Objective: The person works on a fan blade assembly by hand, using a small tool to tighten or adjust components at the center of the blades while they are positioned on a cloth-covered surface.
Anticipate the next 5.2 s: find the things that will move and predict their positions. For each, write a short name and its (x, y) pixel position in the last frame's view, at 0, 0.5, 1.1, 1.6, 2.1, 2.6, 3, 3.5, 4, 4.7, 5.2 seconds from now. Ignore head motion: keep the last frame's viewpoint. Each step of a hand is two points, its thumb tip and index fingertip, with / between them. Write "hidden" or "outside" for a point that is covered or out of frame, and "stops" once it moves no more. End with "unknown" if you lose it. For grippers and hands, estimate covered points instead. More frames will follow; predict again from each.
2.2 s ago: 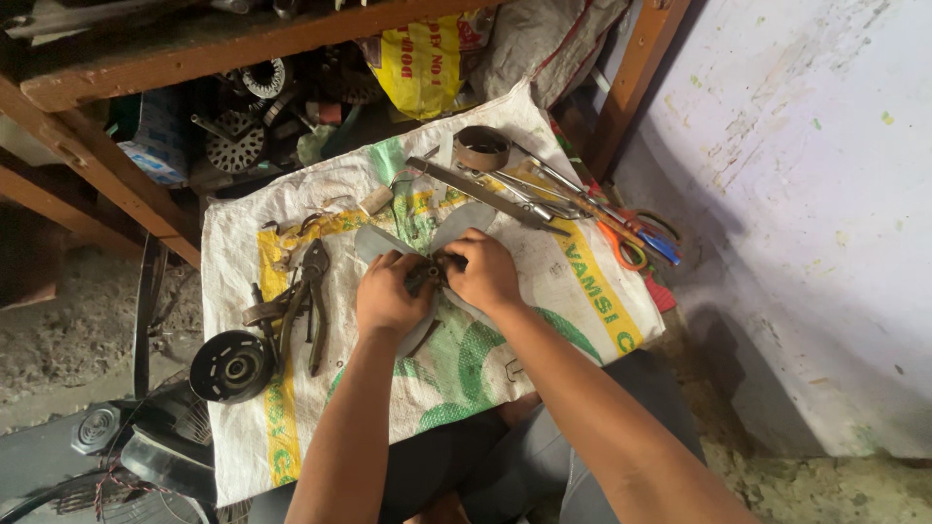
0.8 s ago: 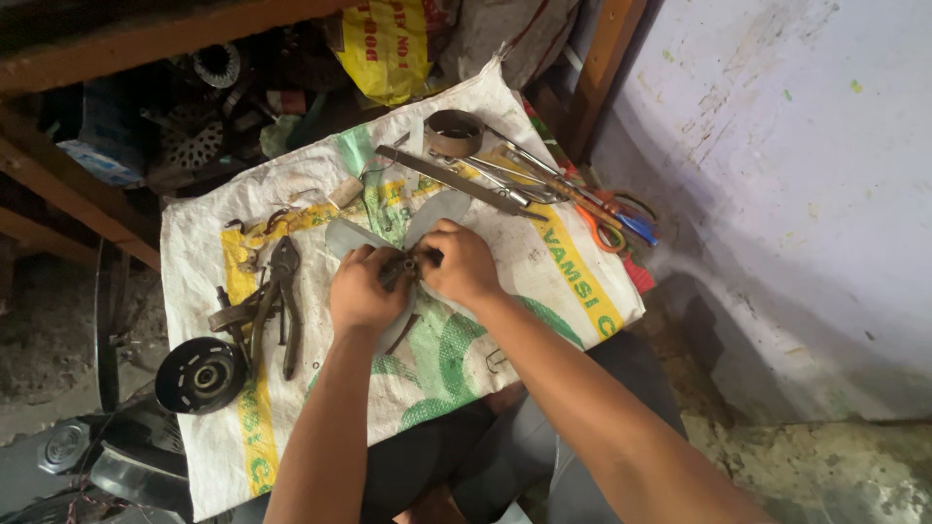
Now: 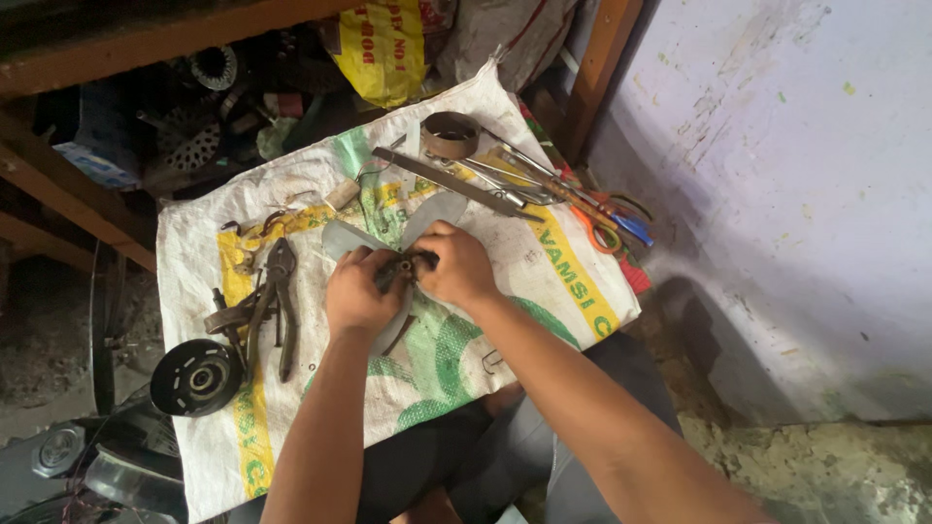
small dark folded sandpaper strip: (425, 259) (422, 256) (426, 255) (425, 249) (423, 250) (420, 252) (421, 252) (433, 241) (422, 255) stops
right hand: (419, 262)/(414, 251) (419, 255)/(413, 242) (424, 257)/(417, 248) (423, 247)/(415, 237) (413, 251)/(412, 237) (415, 259)/(413, 241) (413, 253)/(415, 240) (423, 243)/(427, 230) (418, 258)/(415, 241) (418, 251)/(416, 236) (419, 260)/(412, 244)

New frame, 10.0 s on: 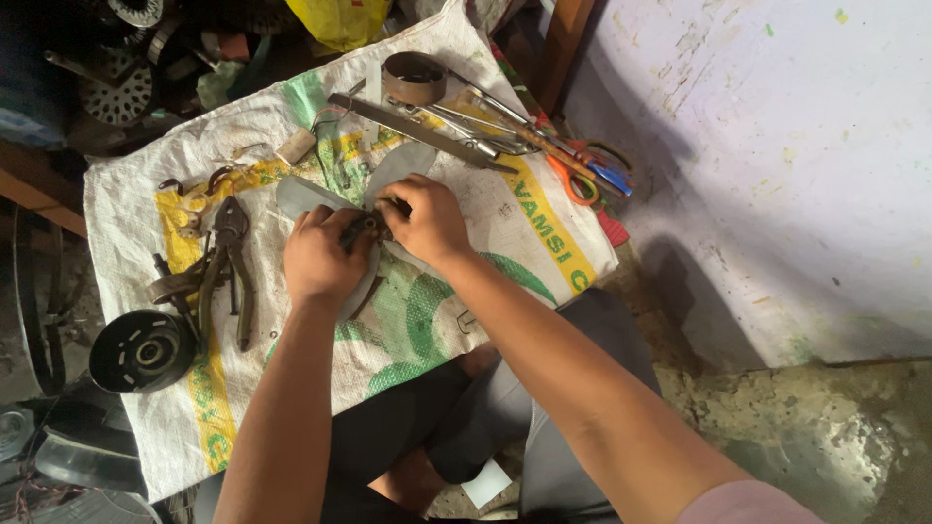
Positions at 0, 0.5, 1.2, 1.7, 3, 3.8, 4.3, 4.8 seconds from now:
small dark folded sandpaper strip: (396, 207) (392, 204) (386, 197) (378, 200) (381, 200) (394, 202) stops
left hand: (367, 233)/(362, 214) (367, 233)/(361, 213) (367, 233)/(359, 212) (370, 233)/(354, 214) (367, 232)/(358, 216) (368, 231)/(358, 217) (357, 235)/(356, 215) (327, 225)/(327, 207)
right hand: (380, 206)/(380, 197) (390, 202)/(383, 188) (398, 212)/(377, 188) (401, 199)/(373, 193) (385, 204)/(383, 199) (405, 210)/(392, 197) (386, 216)/(383, 204) (381, 210)/(380, 200)

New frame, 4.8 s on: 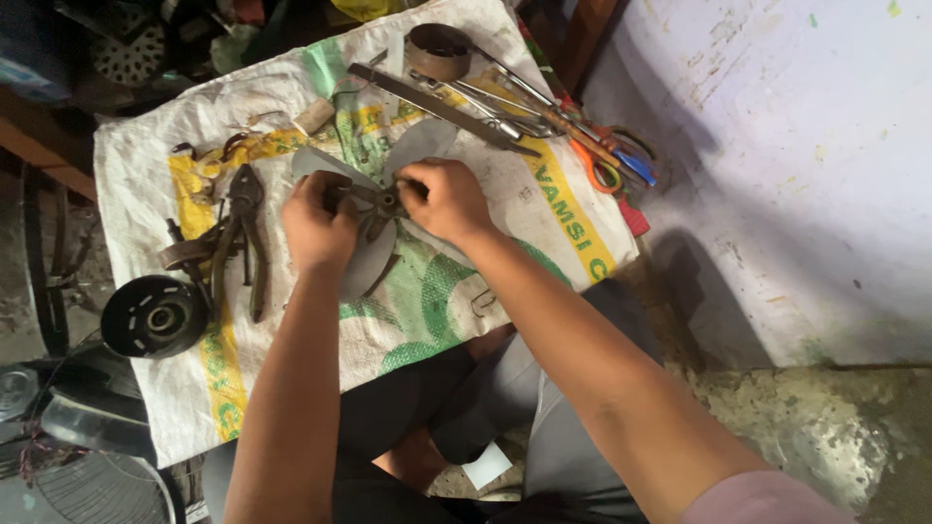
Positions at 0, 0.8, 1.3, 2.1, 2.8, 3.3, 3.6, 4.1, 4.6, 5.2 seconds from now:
small dark folded sandpaper strip: (412, 188) (410, 199) (409, 198) (407, 196) (412, 202) (414, 198) (413, 198) (414, 200) (408, 205) (404, 210)
left hand: (344, 204)/(344, 185) (379, 213)/(377, 197) (380, 212)/(378, 196) (378, 211)/(376, 195) (378, 210)/(376, 196) (379, 213)/(377, 198) (382, 216)/(378, 200) (387, 220)/(385, 195) stops
right hand: (399, 190)/(399, 180) (410, 200)/(397, 186) (404, 207)/(401, 189) (404, 207)/(396, 187) (402, 209)/(403, 192) (403, 208)/(405, 195) (403, 207)/(409, 197) (401, 201)/(400, 190) (404, 205)/(403, 196) (410, 216)/(408, 202)

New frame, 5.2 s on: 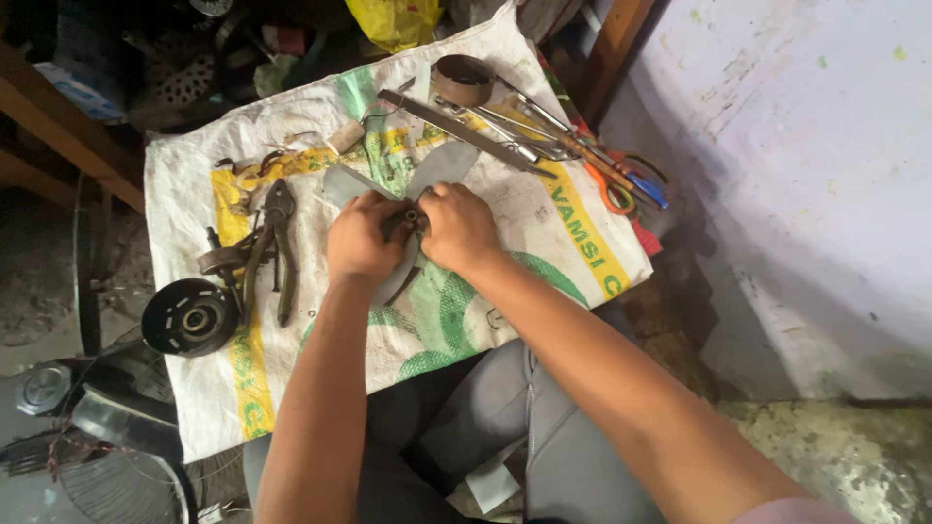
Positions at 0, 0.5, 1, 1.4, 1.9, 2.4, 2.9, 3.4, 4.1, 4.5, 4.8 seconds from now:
small dark folded sandpaper strip: (424, 220) (423, 217) (427, 209) (433, 216) (458, 189) (420, 197) (429, 221) (437, 209) (440, 219) (442, 222) (461, 169)
right hand: (430, 226)/(429, 212) (437, 222)/(430, 214) (432, 216)/(432, 202) (437, 230)/(431, 222) (444, 191)/(444, 182) (421, 199)/(418, 190) (442, 231)/(428, 224) (425, 230)/(424, 197) (423, 236)/(426, 209) (429, 228)/(430, 209) (448, 176)/(446, 173)

